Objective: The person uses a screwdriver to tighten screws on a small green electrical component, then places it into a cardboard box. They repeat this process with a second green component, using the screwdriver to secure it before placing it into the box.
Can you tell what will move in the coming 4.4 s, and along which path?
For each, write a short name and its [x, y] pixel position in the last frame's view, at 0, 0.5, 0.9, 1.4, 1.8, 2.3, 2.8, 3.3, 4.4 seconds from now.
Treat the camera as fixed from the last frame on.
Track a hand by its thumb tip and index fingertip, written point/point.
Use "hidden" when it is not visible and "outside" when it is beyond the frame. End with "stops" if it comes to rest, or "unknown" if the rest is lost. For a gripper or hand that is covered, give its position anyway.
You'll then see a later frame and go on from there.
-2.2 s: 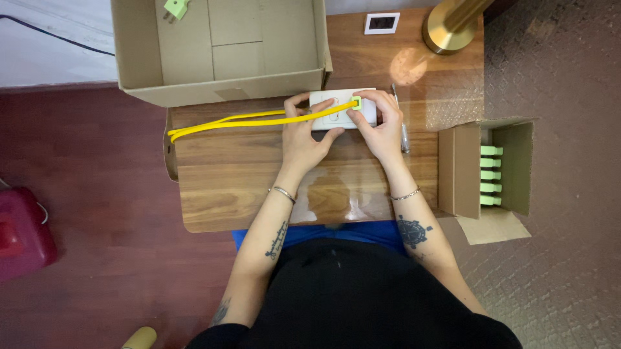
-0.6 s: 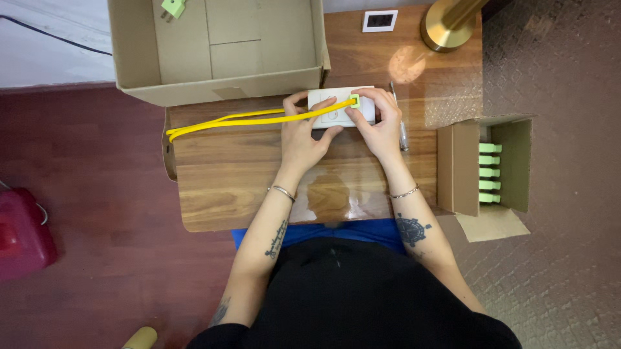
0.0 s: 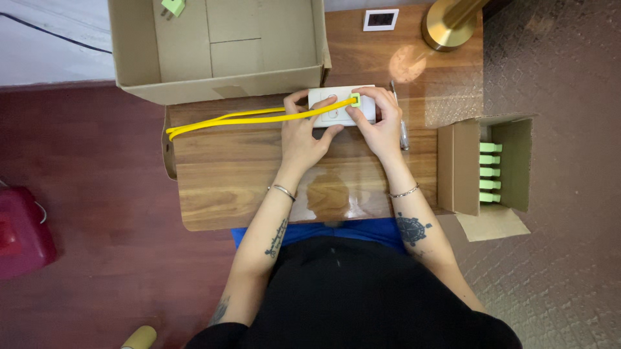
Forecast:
left hand: [343, 127]/[335, 99] [343, 127]/[335, 97] [343, 127]/[336, 98] [343, 127]/[335, 99] [342, 128]/[335, 98] [343, 126]/[337, 98] [343, 126]/[334, 98] [342, 124]/[333, 113] [343, 121]/[322, 93]

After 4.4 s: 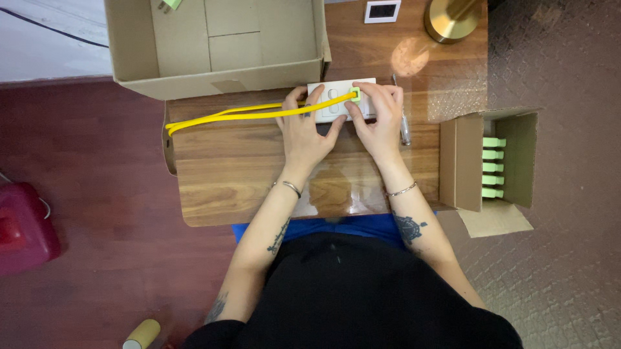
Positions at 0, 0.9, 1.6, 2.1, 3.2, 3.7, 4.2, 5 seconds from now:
green two-pin plug: [355, 94] [354, 95] [357, 96] [359, 98] [351, 148] [350, 144] stops
yellow cable: [259, 115] [259, 115] [259, 117] [259, 119] [239, 142] stops
clear-handled screwdriver: [404, 119] [404, 119] [404, 119] [404, 119] [404, 119] [401, 113] [403, 115] [373, 136]
left hand: [344, 117]/[323, 88] [345, 117]/[323, 87] [346, 117]/[323, 87] [346, 118]/[323, 88] [341, 156]/[346, 145] [345, 153]/[344, 142] stops
right hand: [346, 101]/[354, 86] [343, 105]/[351, 88] [343, 103]/[349, 90] [348, 105]/[355, 89] [348, 155]/[348, 138] [392, 130]/[399, 118] [401, 126]/[412, 127] [373, 133]/[382, 126]

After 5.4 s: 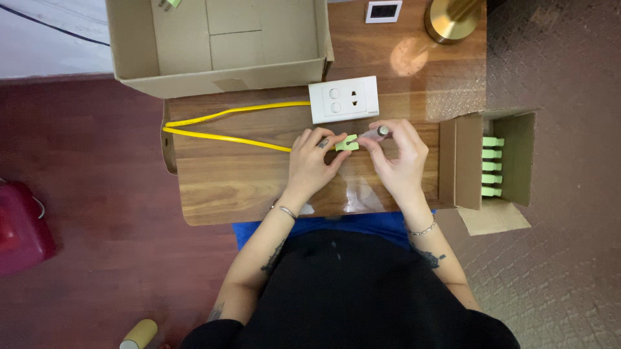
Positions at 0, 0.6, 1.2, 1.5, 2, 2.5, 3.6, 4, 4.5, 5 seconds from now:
clear-handled screwdriver: [370, 136] [369, 134] [362, 141] [370, 140] [360, 136] [358, 138] [358, 138] [357, 139] [360, 144] [359, 133]
right hand: [358, 137]/[372, 130] [354, 135]/[366, 130] [355, 142]/[351, 143] [368, 146]/[357, 133] [363, 134]/[351, 135] [348, 145]/[355, 133] [349, 150]/[348, 122] [347, 144]/[349, 137] [343, 150]/[358, 137] [364, 135]/[348, 127]

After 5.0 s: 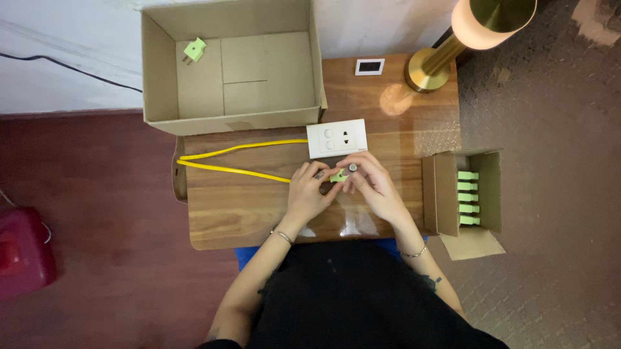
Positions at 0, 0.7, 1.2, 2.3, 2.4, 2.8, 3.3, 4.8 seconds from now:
clear-handled screwdriver: [349, 170] [350, 169] [351, 166] [388, 142] [388, 142] [382, 147] stops
right hand: [353, 172]/[340, 164] [354, 173]/[341, 164] [343, 176]/[347, 166] [386, 159]/[390, 158] [385, 159]/[391, 158] [354, 176]/[354, 170] [368, 169]/[365, 164] [352, 184]/[349, 179]

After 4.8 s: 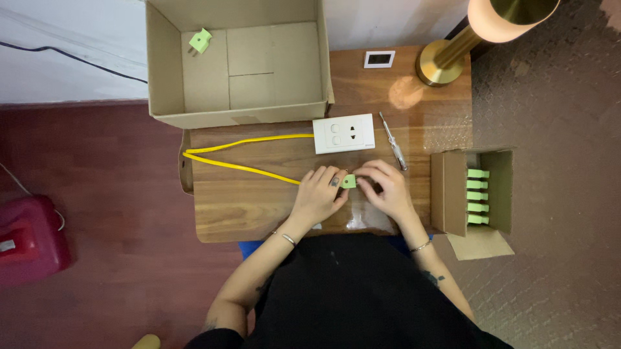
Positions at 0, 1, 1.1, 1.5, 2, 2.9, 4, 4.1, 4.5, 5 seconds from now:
green plug cover: hidden [346, 181] [346, 181] [353, 176] [356, 167] [352, 171] [366, 160] stops
left hand: [346, 191]/[345, 175] [330, 186]/[332, 184] stops
right hand: [357, 179]/[355, 174] [349, 190]/[349, 174] [349, 190]/[349, 173] [354, 184]/[355, 167] [364, 171]/[361, 162] [364, 173]/[354, 166] [371, 170]/[368, 164] [372, 171]/[368, 167] [359, 180]/[359, 178] [362, 179]/[361, 178]

